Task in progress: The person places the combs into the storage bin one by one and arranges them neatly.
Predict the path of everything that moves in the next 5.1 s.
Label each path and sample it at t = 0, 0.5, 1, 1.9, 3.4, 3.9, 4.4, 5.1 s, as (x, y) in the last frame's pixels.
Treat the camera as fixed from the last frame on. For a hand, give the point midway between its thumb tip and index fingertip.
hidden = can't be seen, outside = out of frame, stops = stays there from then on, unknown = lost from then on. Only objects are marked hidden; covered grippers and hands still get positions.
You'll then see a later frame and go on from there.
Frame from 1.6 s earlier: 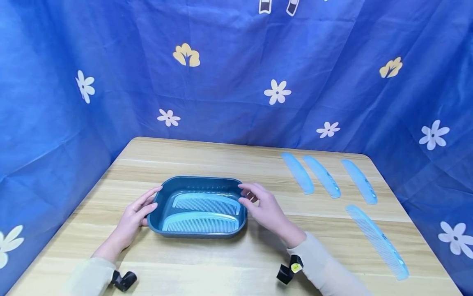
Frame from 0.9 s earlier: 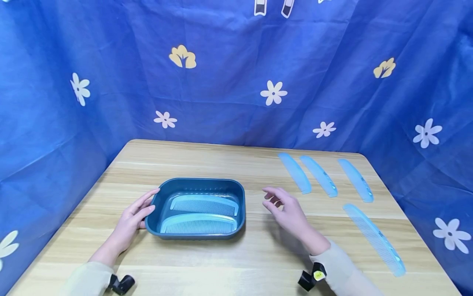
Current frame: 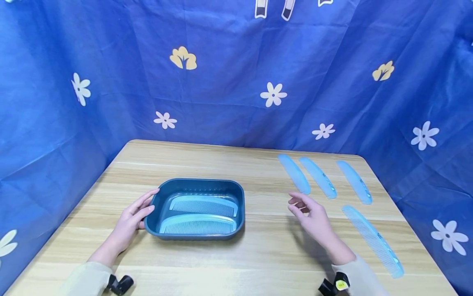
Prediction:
right hand: (276, 201) (294, 206) (310, 210) (348, 221) (360, 232) (358, 229) (358, 226) (355, 222)

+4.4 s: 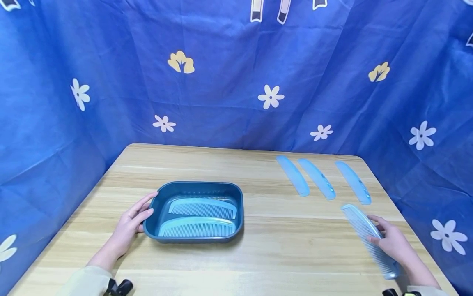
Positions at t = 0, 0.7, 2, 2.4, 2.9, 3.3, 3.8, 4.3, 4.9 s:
light blue plastic comb: (370, 240) (365, 237) (345, 222) (338, 218) (325, 215) (316, 211) (302, 207) (290, 203) (272, 203)
right hand: (358, 227) (354, 223) (336, 210) (329, 206) (315, 203) (305, 199) (291, 196) (279, 193) (262, 192)

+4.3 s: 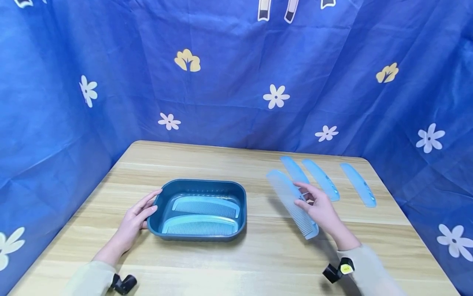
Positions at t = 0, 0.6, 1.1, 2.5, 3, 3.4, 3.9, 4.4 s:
light blue plastic comb: (293, 204) (276, 203) (263, 197) (229, 185) (214, 181) (211, 188) (208, 196) (207, 206)
right hand: (283, 193) (266, 192) (252, 187) (217, 175) (203, 173) (198, 179) (194, 189) (194, 195)

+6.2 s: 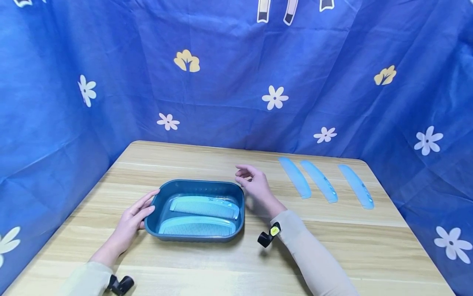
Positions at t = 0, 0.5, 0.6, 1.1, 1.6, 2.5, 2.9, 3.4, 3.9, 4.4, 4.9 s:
right hand: (223, 173) (233, 174) (235, 174) (245, 173) (255, 172) (276, 171) (283, 171) stops

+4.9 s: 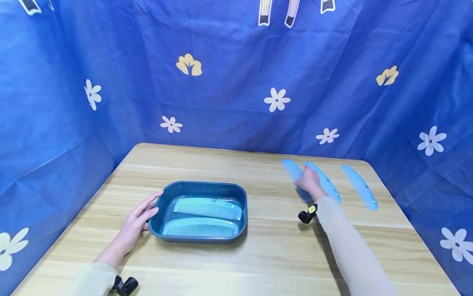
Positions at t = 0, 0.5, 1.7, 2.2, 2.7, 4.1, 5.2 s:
light blue plastic comb: (297, 178) (298, 180) (294, 171) (290, 169) (283, 170) (255, 179) (226, 188)
right hand: (290, 173) (288, 174) (286, 165) (282, 163) (275, 163) (248, 172) (218, 182)

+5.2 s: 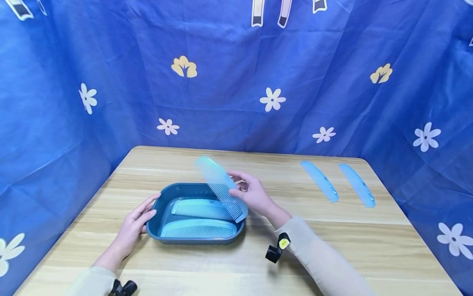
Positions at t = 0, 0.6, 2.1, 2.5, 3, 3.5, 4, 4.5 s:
light blue plastic comb: (222, 188) (209, 203) (198, 227) stops
right hand: (215, 182) (202, 198) (197, 211) (199, 203) (209, 194) (224, 187) (234, 186) (249, 186)

